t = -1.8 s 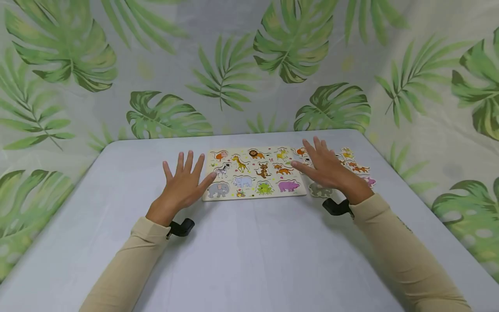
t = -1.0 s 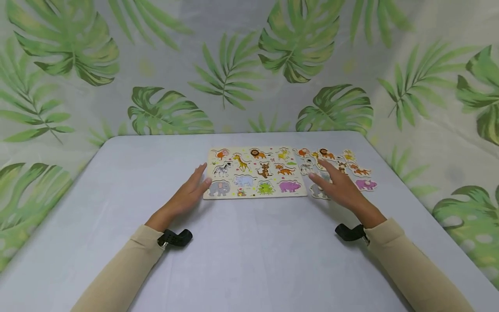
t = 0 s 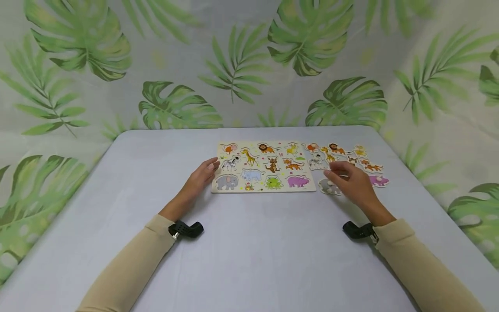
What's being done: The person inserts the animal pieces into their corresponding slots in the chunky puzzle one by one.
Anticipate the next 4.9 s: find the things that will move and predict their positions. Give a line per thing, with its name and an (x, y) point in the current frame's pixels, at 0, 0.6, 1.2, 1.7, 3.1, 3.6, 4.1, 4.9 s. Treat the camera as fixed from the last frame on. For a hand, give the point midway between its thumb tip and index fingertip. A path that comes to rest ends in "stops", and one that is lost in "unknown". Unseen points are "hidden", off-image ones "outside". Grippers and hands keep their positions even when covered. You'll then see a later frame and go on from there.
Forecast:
gray elephant puzzle piece: (329, 186) (329, 186) (328, 185) (329, 185) (328, 184) (327, 183) (324, 182) (294, 178)
left hand: (219, 162) (223, 171) (226, 179) (225, 179) unknown
right hand: (330, 168) (331, 172) (331, 179) (331, 182) (331, 182) (331, 180) (327, 180) (297, 175)

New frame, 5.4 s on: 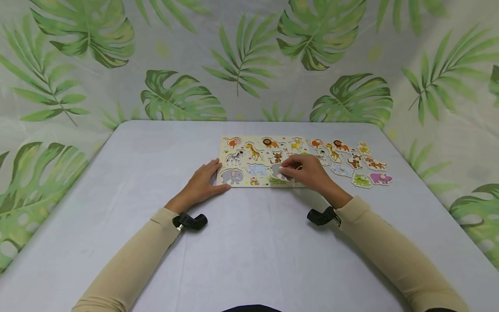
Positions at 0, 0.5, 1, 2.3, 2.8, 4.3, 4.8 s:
gray elephant puzzle piece: (281, 171) (264, 169) (252, 166) (231, 169) (230, 174) stops
right hand: (283, 169) (268, 166) (255, 163) (235, 165) (234, 170) stops

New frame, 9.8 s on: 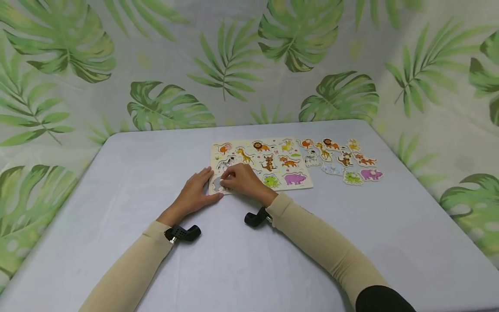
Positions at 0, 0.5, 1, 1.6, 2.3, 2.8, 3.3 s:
right hand: (224, 180) (226, 174) (235, 166) (259, 158) (289, 144) (302, 145) (311, 148)

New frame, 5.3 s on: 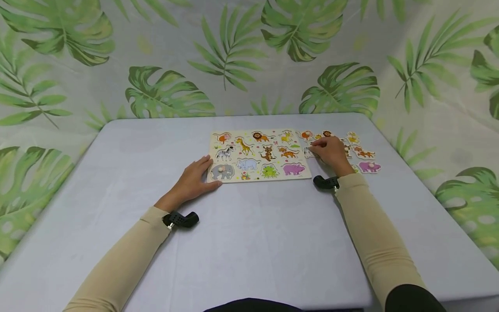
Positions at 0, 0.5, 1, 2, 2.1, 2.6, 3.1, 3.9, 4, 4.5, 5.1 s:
zebra puzzle piece: (312, 151) (312, 151) (311, 149) (301, 144) (300, 144) (291, 141) (276, 138) (237, 139) (235, 139) (224, 141) (220, 150)
right hand: (313, 147) (314, 146) (315, 145) (308, 140) (306, 140) (298, 137) (281, 134) (245, 133) (242, 134) (231, 137) (226, 145)

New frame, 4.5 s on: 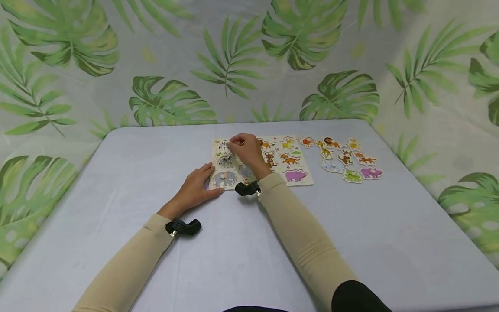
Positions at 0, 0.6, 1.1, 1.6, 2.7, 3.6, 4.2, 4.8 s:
zebra puzzle piece: (226, 147) (222, 156) (223, 160) stops
right hand: (233, 143) (227, 151) (229, 154) stops

